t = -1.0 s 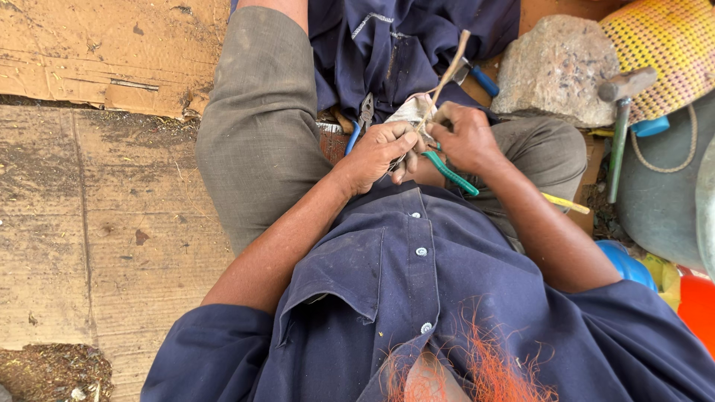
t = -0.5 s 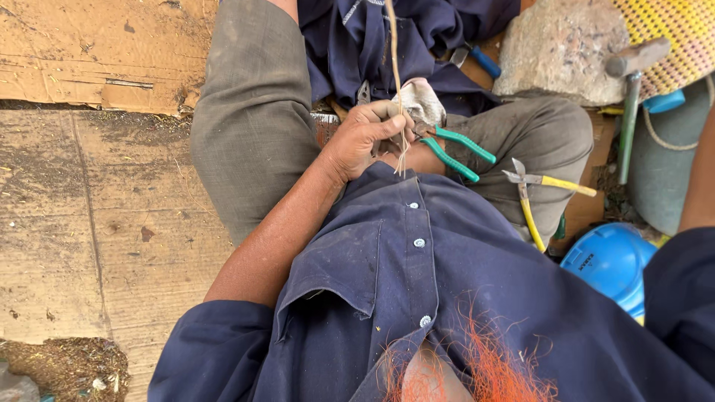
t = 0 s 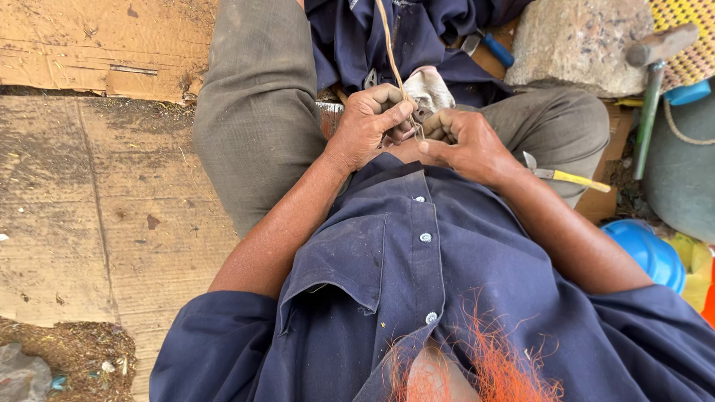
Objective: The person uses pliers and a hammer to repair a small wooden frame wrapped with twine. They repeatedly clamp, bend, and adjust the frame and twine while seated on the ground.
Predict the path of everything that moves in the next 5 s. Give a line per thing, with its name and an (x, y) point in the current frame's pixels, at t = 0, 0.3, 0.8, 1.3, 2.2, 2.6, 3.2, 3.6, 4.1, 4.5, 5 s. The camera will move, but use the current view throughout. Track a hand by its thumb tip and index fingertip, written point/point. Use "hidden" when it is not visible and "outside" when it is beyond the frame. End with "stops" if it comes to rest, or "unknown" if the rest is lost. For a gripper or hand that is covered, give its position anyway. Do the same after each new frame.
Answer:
beige multi-strand wire: (397, 74) (396, 77) (410, 86) (385, 133) (408, 140) (413, 143) (422, 135) (427, 131) (395, 153) (425, 58) (429, 52)
left hand: (409, 102)/(412, 110) (410, 104)/(410, 114) (428, 127)/(431, 81) (409, 157)/(413, 153) (435, 147)/(429, 144) (434, 147)/(425, 140) (425, 140)/(417, 140) (419, 135)/(417, 143) (425, 129)/(430, 136) (452, 120)/(462, 99) (459, 87)/(461, 101)
right hand: (426, 147)/(429, 142) (425, 141)/(424, 144) (451, 142)/(451, 141) (460, 169)/(460, 166) (466, 162)/(465, 166) (470, 133)/(465, 134) (445, 129)/(440, 145) (449, 141)/(442, 132) (463, 127)/(459, 119) (483, 104)/(470, 111) (487, 110)/(474, 113)

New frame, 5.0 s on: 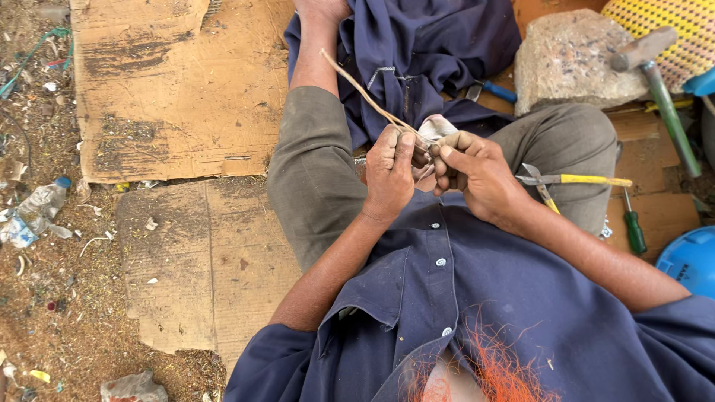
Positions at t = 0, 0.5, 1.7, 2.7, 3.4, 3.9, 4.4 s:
beige multi-strand wire: (385, 114) (388, 109) (395, 117) (389, 123) (379, 135) (385, 155) (396, 136)
left hand: (411, 133)/(420, 143) (397, 130)/(406, 150) (413, 148)/(413, 161) (407, 142)/(415, 159) (387, 138)/(393, 153) (348, 120)/(363, 123) (276, 115)/(300, 107)
right hand: (446, 146)/(439, 151) (447, 145)/(444, 142) (437, 160)/(439, 169) (428, 156)/(424, 139) (432, 165)/(437, 164) (444, 174)/(451, 171) (512, 175)/(508, 174)

